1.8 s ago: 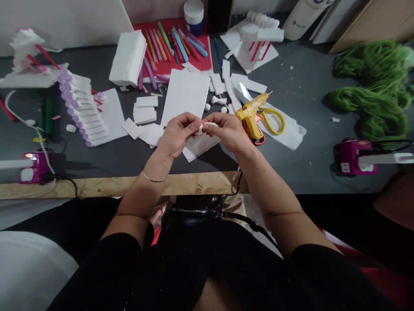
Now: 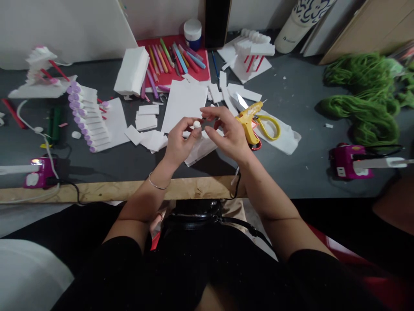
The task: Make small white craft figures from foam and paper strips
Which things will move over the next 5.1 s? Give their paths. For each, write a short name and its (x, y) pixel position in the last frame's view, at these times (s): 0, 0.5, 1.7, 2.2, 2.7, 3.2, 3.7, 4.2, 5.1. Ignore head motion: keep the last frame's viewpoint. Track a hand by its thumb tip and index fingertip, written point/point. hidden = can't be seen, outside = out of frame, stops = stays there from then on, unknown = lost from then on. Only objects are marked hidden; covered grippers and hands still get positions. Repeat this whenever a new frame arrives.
small twisted white paper figure: (194, 127) (198, 128) (195, 124) (207, 110) (204, 107) (205, 109) hidden hidden hidden
large white foam sheet: (184, 105) (184, 105) (184, 105) (184, 105) (184, 105) (177, 100) (183, 87) (177, 91) (177, 91)
left hand: (205, 128)/(201, 129) (205, 129)/(205, 132) (200, 124)/(202, 125) (209, 115)/(211, 115) (201, 112)/(203, 112) (199, 114)/(201, 114) (208, 117)/(211, 120) (204, 105)/(206, 106) (209, 105)/(208, 108)
right hand: (201, 128)/(198, 116) (201, 125)/(202, 127) (282, 94)/(282, 79) (268, 90)/(258, 80) (219, 98)/(217, 101) (216, 105)/(218, 103) (215, 104)/(218, 103) (218, 104)/(219, 102) (230, 95)/(227, 101)

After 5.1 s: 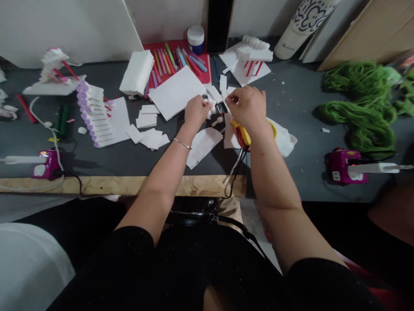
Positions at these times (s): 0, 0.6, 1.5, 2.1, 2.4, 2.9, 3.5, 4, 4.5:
white tissue paper strip: (204, 146) (204, 146) (193, 140) (193, 161) (193, 162) (193, 161) (192, 161) (194, 161) (198, 161)
left hand: (209, 106)/(207, 110) (181, 136)/(180, 139) (180, 139)/(183, 139) (181, 152)/(183, 152) (180, 151)/(182, 154) (175, 151)/(179, 155) (179, 153)/(178, 155) (179, 154)/(179, 154) (196, 153)/(196, 153)
right hand: (228, 98)/(226, 104) (217, 110)/(214, 111) (202, 141)/(199, 143) (206, 154)/(203, 155) (208, 154)/(203, 156) (211, 156)/(204, 157) (207, 155)/(207, 157) (209, 155)/(209, 157) (204, 159)/(204, 149)

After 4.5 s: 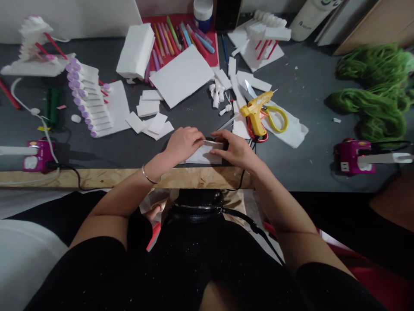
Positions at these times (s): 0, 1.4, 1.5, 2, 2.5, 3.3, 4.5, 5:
white tissue paper strip: (204, 152) (201, 149) (205, 149) (199, 151) (200, 149) (201, 149) (200, 146) (203, 135)
left hand: (202, 143)/(202, 144) (200, 139)/(198, 135) (207, 139)/(204, 135) (207, 140)/(202, 142) (192, 139)/(193, 142) (189, 143)/(189, 145) (173, 142)/(172, 144) (217, 119)/(212, 123)
right hand: (211, 150)/(210, 140) (212, 140)/(212, 141) (211, 137)/(213, 139) (210, 135)/(214, 137) (219, 139)/(214, 141) (217, 137)/(216, 142) (217, 136)/(219, 140) (210, 118)/(213, 117)

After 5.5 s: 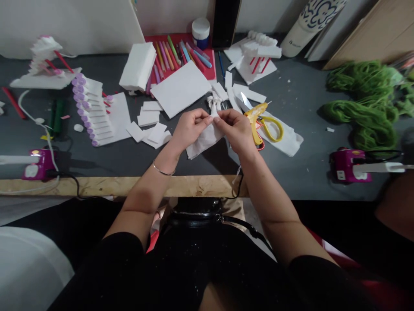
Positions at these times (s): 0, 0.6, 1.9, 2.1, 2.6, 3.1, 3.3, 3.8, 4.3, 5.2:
white tissue paper strip: (204, 139) (204, 140) (207, 140) (206, 140) (199, 146) (196, 156) (196, 155) (197, 156) (197, 155) (203, 154)
left hand: (213, 118)/(208, 126) (211, 119)/(207, 126) (220, 122)/(212, 129) (217, 122)/(212, 128) (207, 136)/(203, 138) (184, 149)/(185, 149) (182, 148)/(181, 151) (179, 151)/(183, 153) (186, 150)/(178, 151) (193, 141)/(192, 142)
right hand: (212, 118)/(213, 121) (213, 119)/(211, 122) (215, 121)/(214, 125) (216, 120)/(216, 125) (209, 130)/(211, 134) (213, 149)/(213, 149) (216, 148)/(213, 149) (218, 150)/(214, 153) (213, 146)/(214, 148) (215, 145)/(213, 147)

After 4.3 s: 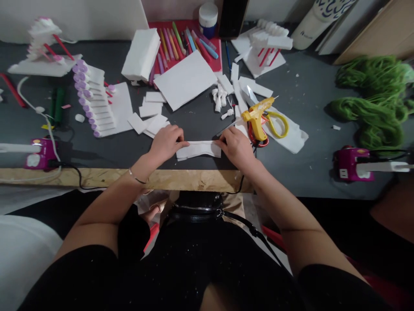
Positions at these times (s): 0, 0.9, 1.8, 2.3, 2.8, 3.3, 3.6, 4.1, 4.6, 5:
white tissue paper strip: (199, 149) (205, 148) (206, 134) (210, 128) (211, 130) (213, 125) (214, 126) (211, 130) (210, 134) (210, 128)
left hand: (188, 144)/(181, 145) (196, 135)/(195, 136) (216, 119)/(212, 122) (213, 110)/(209, 119) (218, 109)/(217, 116) (218, 108)/(216, 114) (221, 111)/(218, 118) (220, 113)/(214, 119) (221, 112)/(217, 118) (220, 110)/(216, 115)
right hand: (216, 140)/(217, 143) (218, 139)/(215, 142) (213, 116)/(215, 120) (216, 110)/(215, 114) (219, 110)/(214, 113) (223, 112)/(217, 109) (218, 114)/(217, 115) (221, 114)/(220, 120) (218, 113)/(214, 118) (222, 115)/(216, 111)

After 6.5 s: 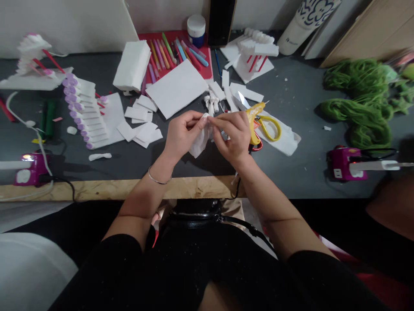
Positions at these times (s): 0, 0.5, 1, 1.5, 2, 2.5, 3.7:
left hand: (211, 117)/(207, 122) (209, 119)/(207, 124) (213, 122)/(209, 128) (212, 124)/(209, 130) (214, 119)/(208, 124) stops
right hand: (213, 125)/(206, 118) (215, 121)/(212, 129) (214, 121)/(216, 125) (216, 121)/(215, 131) (212, 123)/(207, 122) (211, 123)/(212, 126) (209, 125)/(208, 124)

